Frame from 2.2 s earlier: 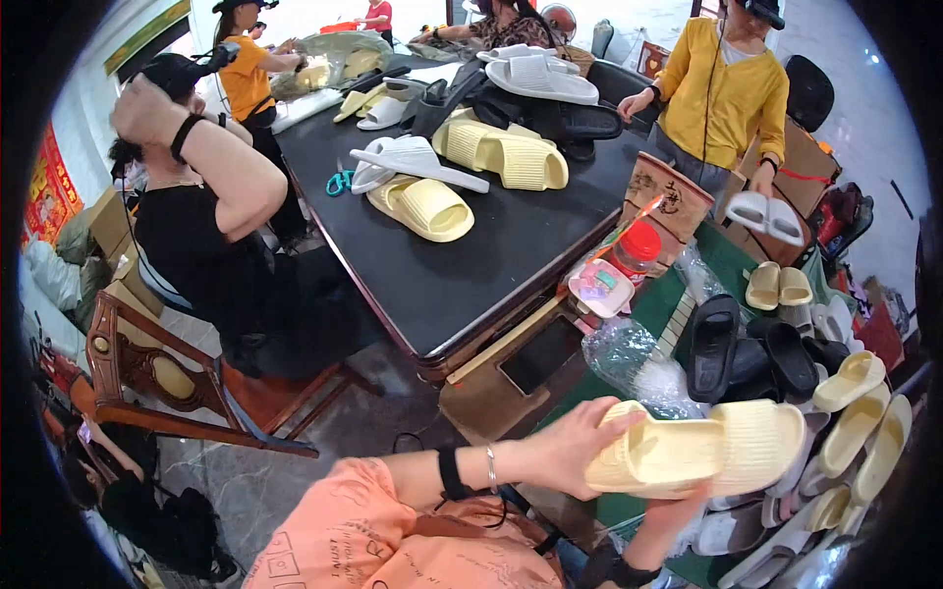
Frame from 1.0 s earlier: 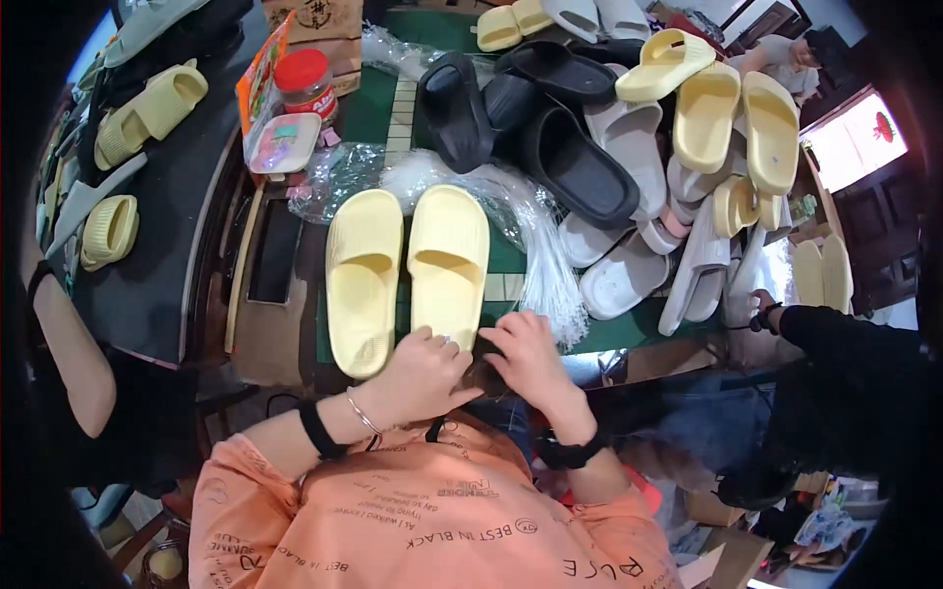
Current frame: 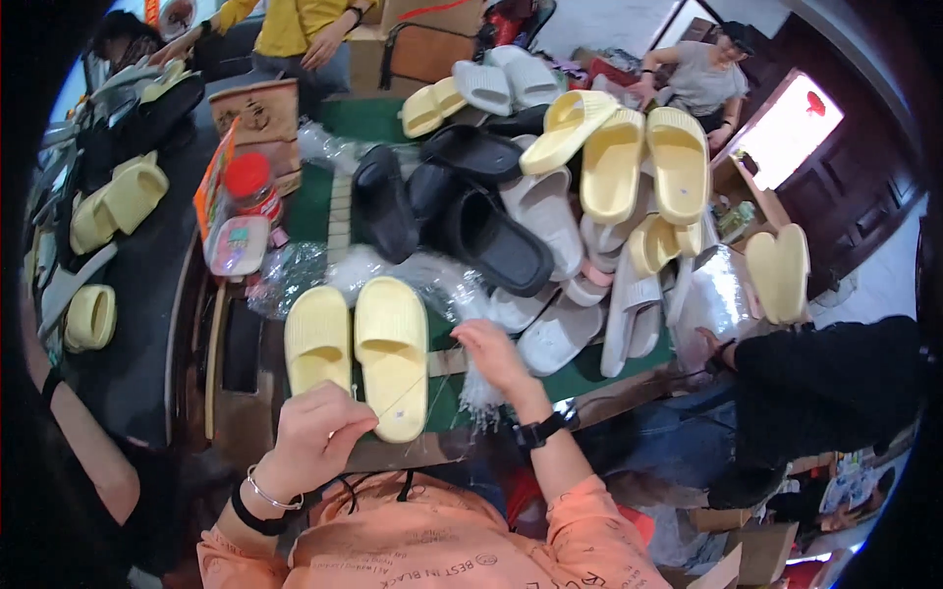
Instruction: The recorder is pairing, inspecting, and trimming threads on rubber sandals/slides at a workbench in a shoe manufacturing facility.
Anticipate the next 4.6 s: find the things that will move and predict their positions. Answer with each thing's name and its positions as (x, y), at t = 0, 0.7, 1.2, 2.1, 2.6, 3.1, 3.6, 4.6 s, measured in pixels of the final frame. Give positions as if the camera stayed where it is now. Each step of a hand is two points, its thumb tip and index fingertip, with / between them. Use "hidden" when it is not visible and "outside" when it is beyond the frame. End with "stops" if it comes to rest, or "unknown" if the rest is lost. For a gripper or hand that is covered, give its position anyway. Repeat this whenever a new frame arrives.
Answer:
yellow slide sandal: (318, 346) (318, 346) (318, 346) (328, 373) (335, 383) stops
thin clear plastic tie: (413, 383) (380, 404) (337, 364) (341, 350) (374, 344) (389, 329) hidden hidden
left hand: (369, 419)/(369, 417) (330, 379)/(333, 371) (309, 301)/(305, 301) (345, 298)/(334, 303) (347, 270)/(354, 283) (384, 277)/(382, 281) (375, 274)/(376, 284) (314, 271)/(325, 262)
right hand: (463, 340)/(461, 337) (425, 432)/(430, 434) (359, 409)/(362, 415) (345, 376)/(349, 374) (414, 412)/(407, 403) (394, 393)/(391, 388) (354, 345)/(356, 340) (328, 286)/(328, 288)

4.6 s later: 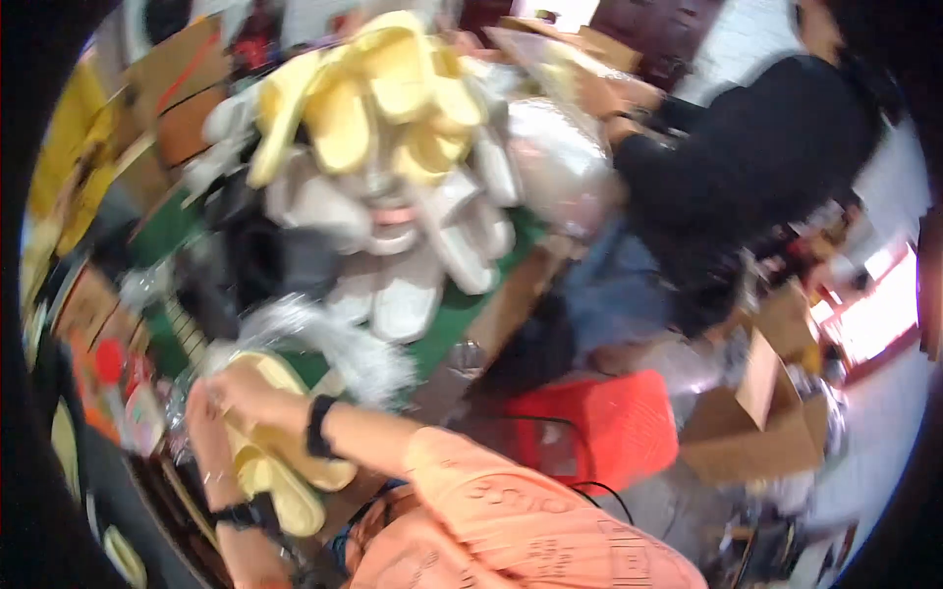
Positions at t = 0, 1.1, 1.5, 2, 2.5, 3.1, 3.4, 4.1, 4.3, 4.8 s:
yellow slide sandal: (273, 486) (273, 486) (273, 486) (273, 486) (273, 486) (273, 486) (273, 486) (236, 458) (184, 373) (243, 223)
yellow slide sandal: (287, 412) (287, 412) (287, 412) (287, 412) (287, 412) (287, 412) (287, 412) (270, 402) (225, 295) (275, 158)
left hand: (200, 393)/(203, 377) (226, 378)/(227, 368) (217, 381)/(221, 372) (218, 385)/(225, 376) (204, 396)/(206, 385) (220, 390)/(226, 387) (210, 394)/(207, 382) (170, 437)/(161, 416) (171, 475)/(162, 459) (184, 551)/(176, 542)
right hand: (216, 396)/(219, 397) (230, 374)/(233, 377) (227, 369)/(233, 370) (231, 379)/(235, 382) (211, 394)/(216, 398) (218, 378)/(222, 383) (219, 382)/(219, 376) (261, 472)/(252, 447) (214, 371)/(208, 341) (253, 205)/(254, 191)

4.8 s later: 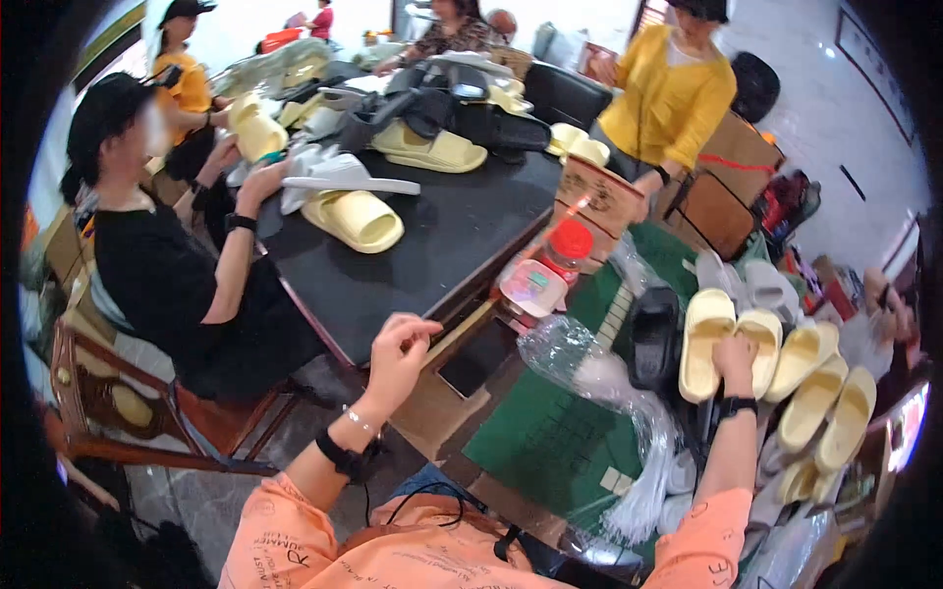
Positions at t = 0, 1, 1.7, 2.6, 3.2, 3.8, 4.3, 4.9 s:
yellow slide sandal: (355, 219) (375, 308) (605, 445) (515, 373) (538, 408) stops
yellow slide sandal: (321, 206) (424, 283) (702, 459) (582, 432) (597, 444) stops
left hand: (424, 337)/(433, 329) (361, 378)/(361, 359) (535, 426)/(546, 430) (561, 334)/(561, 332) (537, 411)/(533, 402) (585, 493)/(604, 483) (612, 494)/(629, 484) (593, 505)/(592, 502)
right hand: (720, 346)/(726, 339) (562, 422)/(575, 398) (649, 507)/(697, 458) (569, 429)/(598, 426) (586, 494)/(591, 491) (620, 508)/(626, 505) (642, 507)/(649, 501) (609, 540)/(615, 538)

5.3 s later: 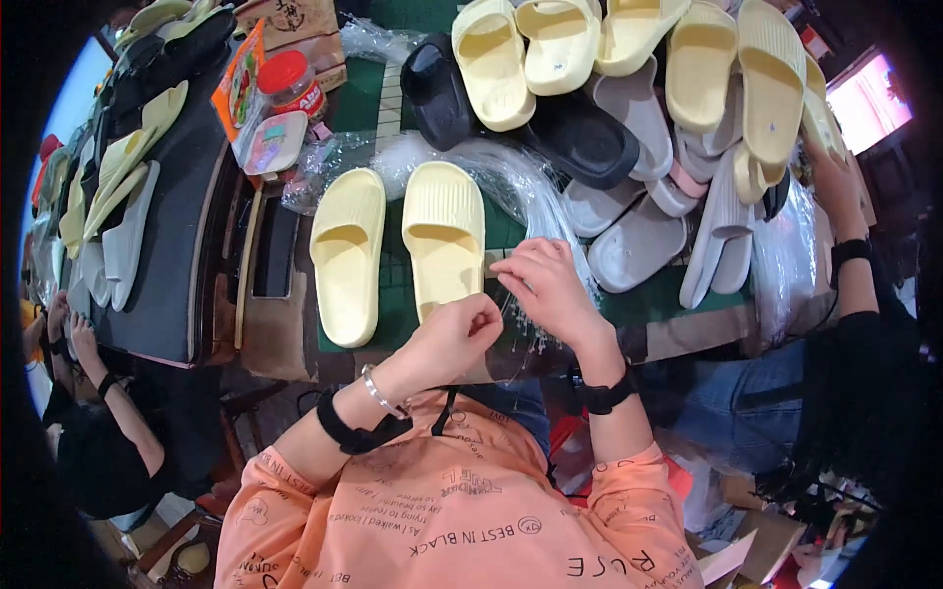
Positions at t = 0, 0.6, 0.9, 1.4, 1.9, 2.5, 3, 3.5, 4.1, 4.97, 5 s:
thin clear plastic tie: (497, 292) (433, 251) (437, 296) (363, 279) (364, 255) (384, 262) (423, 247) (428, 235) (416, 206) hidden hidden
left hand: (499, 331)/(491, 327) (326, 273)/(325, 275) (321, 336)/(323, 335) (336, 205)/(340, 197) (358, 183)/(358, 188) (356, 171)/(365, 166) (424, 181)/(424, 180) (429, 186)/(428, 190) (415, 170)/(419, 173) (365, 158)/(371, 148) (365, 159)/(372, 149)
right hand: (509, 279)/(504, 267) (556, 236)/(577, 237) (582, 238)/(582, 224) (396, 348)/(394, 368) (376, 307)/(365, 316) (410, 301)/(409, 297) (441, 307)/(439, 300) (436, 285)/(443, 290) (420, 262)/(425, 251) (374, 184)/(374, 188) (373, 184)/(373, 188)

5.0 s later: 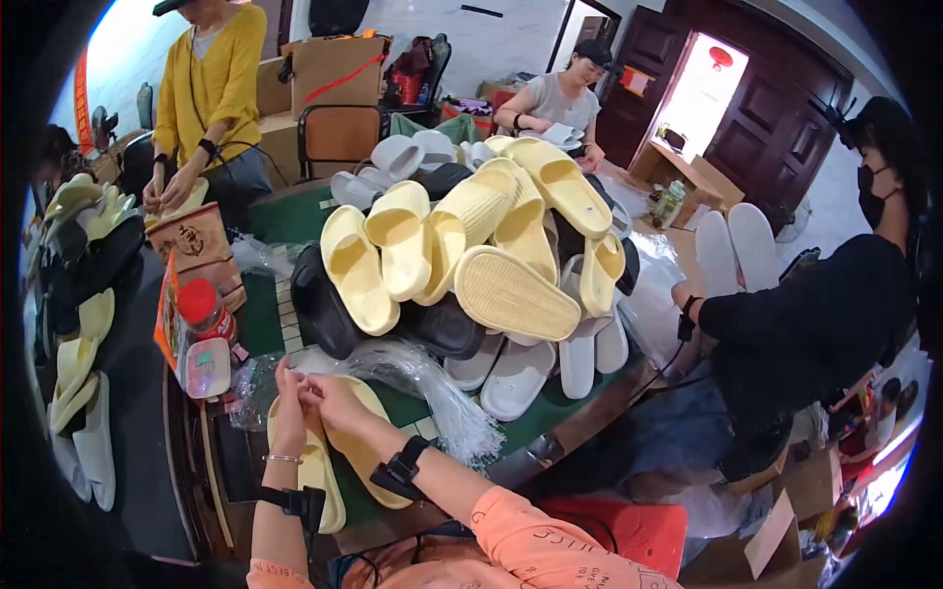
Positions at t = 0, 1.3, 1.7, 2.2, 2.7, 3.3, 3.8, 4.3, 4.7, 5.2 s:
yellow slide sandal: (312, 468) (312, 468) (312, 468) (312, 468) (312, 468) (305, 460) (521, 136) (485, 169) (497, 164) (497, 164)
yellow slide sandal: (364, 442) (364, 442) (364, 442) (364, 442) (364, 442) (355, 428) (543, 104) (537, 166) (561, 193) (561, 193)
yellow slide sandal: (74, 371) (74, 371) (74, 371) (74, 371) (74, 371) (74, 371) (74, 371) (79, 390) (80, 369) (259, 430)
yellow slide sandal: (72, 406) (72, 406) (72, 406) (72, 406) (72, 406) (72, 406) (72, 406) (62, 419) (70, 398) (257, 283)
left hand: (285, 371)/(286, 359) (293, 374)/(300, 372) (295, 375)/(302, 372) (297, 383)/(304, 379) (304, 381)/(313, 378) (294, 380)/(295, 366) (181, 412)/(177, 397) (91, 388)/(97, 385) (94, 378)/(92, 376) (271, 465)/(265, 419)
right hand: (299, 392)/(299, 395) (317, 380)/(319, 383) (315, 380)/(316, 383) (305, 382)/(304, 388) (312, 380)/(310, 384) (314, 465)/(313, 442) (544, 127)/(564, 103) (520, 167)/(524, 150) (564, 200)/(574, 179) (355, 361)/(319, 326)

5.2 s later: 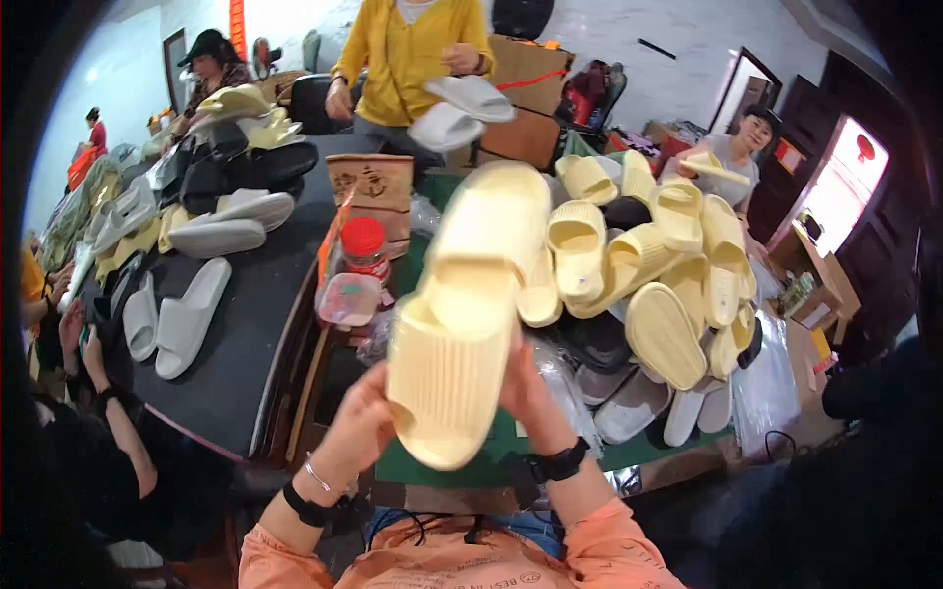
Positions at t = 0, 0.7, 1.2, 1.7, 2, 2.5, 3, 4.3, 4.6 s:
yellow slide sandal: (446, 375) (504, 417) (471, 434) (504, 402) (520, 417) (520, 394) (514, 421) (536, 417) (536, 417)
yellow slide sandal: (489, 250) (608, 344) (629, 347) (480, 463) (460, 492) (443, 401) (439, 420) (467, 405) (467, 405)
left hand: (400, 411)/(414, 369) (441, 421)/(450, 399) (415, 422)/(422, 398) (412, 348)/(419, 346) (435, 360)/(443, 355) (388, 393)/(403, 375) (423, 401)/(407, 371) (462, 433)/(454, 423) (554, 454)/(568, 439)
right hand: (532, 347)/(494, 306) (547, 433)/(556, 362) (585, 439)/(582, 378) (502, 472)/(501, 444) (472, 479)/(475, 463) (465, 422)/(476, 399) (449, 432)/(469, 397) (570, 463)/(581, 469) (572, 452)/(586, 456)

